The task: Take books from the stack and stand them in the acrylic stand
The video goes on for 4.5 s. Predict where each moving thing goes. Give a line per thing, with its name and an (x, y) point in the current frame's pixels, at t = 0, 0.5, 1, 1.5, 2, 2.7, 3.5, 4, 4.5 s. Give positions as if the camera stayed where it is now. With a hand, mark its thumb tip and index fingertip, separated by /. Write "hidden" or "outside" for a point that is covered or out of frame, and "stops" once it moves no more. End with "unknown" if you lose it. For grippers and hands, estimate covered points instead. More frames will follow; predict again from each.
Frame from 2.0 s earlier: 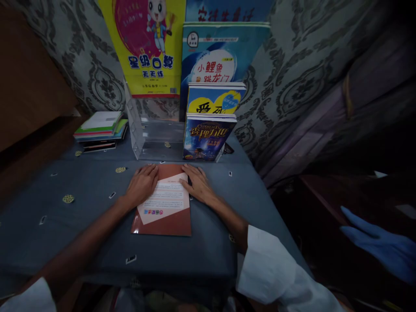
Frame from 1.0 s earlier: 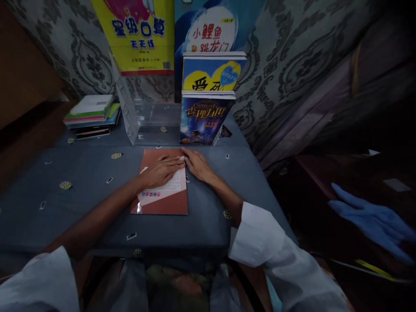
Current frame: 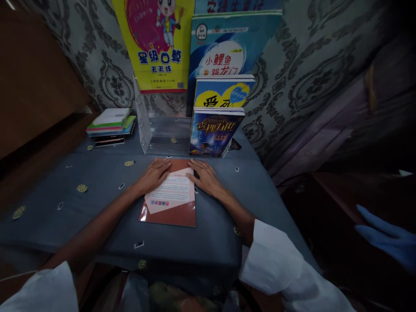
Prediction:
left hand: (167, 171)/(173, 164) (154, 166)/(162, 161) (155, 167)/(163, 162) (155, 168)/(162, 163) (160, 171)/(163, 161) (185, 212)/(197, 201) (190, 258)/(198, 224) (173, 263)/(171, 220) (163, 256)/(160, 221)
right hand: (187, 174)/(187, 163) (179, 173)/(174, 167) (149, 207)/(141, 198) (157, 226)/(144, 215) (190, 171)/(184, 164) (190, 172)/(185, 164) (187, 177)/(186, 164) (187, 177)/(186, 165) unknown

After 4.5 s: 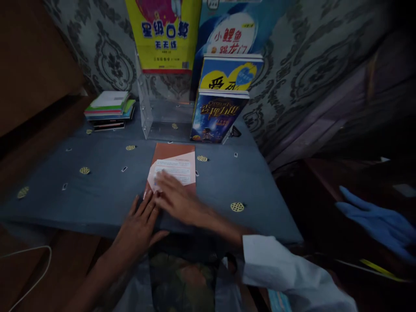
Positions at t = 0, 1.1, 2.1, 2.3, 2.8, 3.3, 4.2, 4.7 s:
left hand: (168, 230)/(164, 200) (165, 207)/(162, 181) (171, 157)/(165, 145) (176, 160)/(171, 147) (200, 161)/(196, 147) (196, 168)/(200, 159) (188, 232)/(199, 206) (160, 214)/(167, 190)

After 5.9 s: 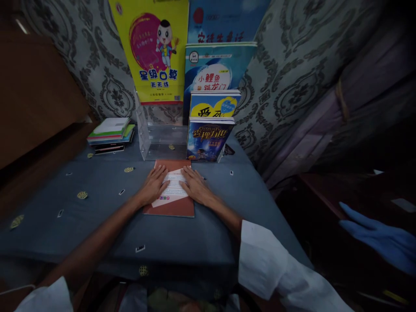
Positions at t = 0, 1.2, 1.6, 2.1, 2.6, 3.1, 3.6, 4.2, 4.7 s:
reddish-brown picture puzzle book: (171, 186) (166, 222) (170, 186) (172, 197) (172, 187) stops
left hand: (169, 180)/(168, 170) (131, 196)/(158, 197) (148, 178)/(148, 166) (161, 196)/(159, 181) (166, 183)/(163, 171) (166, 179)/(162, 167) (173, 173)/(173, 164) (188, 170)/(192, 163) (186, 170)/(192, 164)
right hand: (180, 183)/(178, 170) (204, 219)/(191, 212) (190, 171)/(194, 183) (189, 190)/(184, 187) (188, 184)/(183, 178) stops

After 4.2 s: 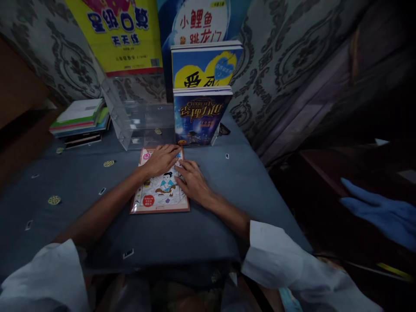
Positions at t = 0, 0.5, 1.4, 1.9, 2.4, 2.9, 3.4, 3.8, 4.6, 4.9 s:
left hand: (178, 158)/(182, 149) (176, 158)/(182, 150) (173, 197)/(190, 197) (167, 195)/(179, 190) (147, 161)/(152, 155) (133, 224)/(145, 210) (131, 228)/(140, 222) (134, 227)/(144, 213) (155, 167)/(153, 155) (155, 167)/(152, 155)
right hand: (175, 176)/(171, 168) (176, 175)/(171, 168) (185, 166)/(179, 150) (178, 174)/(176, 160) stops

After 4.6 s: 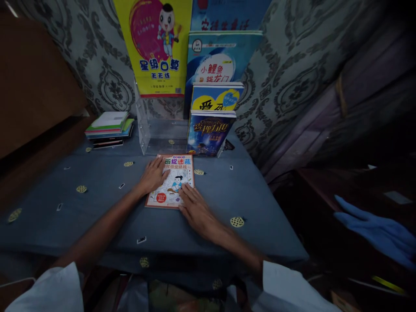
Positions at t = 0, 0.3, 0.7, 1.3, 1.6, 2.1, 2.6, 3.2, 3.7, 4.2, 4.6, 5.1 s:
left hand: (168, 170)/(166, 160) (168, 170)/(166, 160) (168, 170)/(166, 160) (170, 171)/(163, 157) (170, 172)/(161, 156) (158, 163)/(157, 154) (163, 169)/(162, 161) (160, 168)/(161, 160) (160, 169)/(160, 161) (168, 170)/(168, 161) (192, 170)/(194, 163) (175, 165)/(178, 158)
right hand: (179, 205)/(175, 189) (176, 177)/(175, 167) (187, 167)/(187, 158) (183, 173)/(188, 159) (183, 182)/(187, 160) (183, 184)/(187, 159) (182, 182)/(187, 160) (189, 205)/(186, 171) (190, 212)/(186, 173) stops

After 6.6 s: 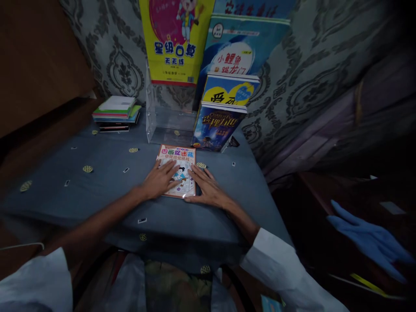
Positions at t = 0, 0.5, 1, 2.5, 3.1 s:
reddish-brown picture puzzle book: (174, 172) (175, 171) (172, 174) (164, 61) (175, 57)
right hand: (184, 201)/(186, 170) (184, 194)/(186, 173) (182, 197)/(182, 174) (187, 80)/(179, 73) (188, 71)/(184, 67)

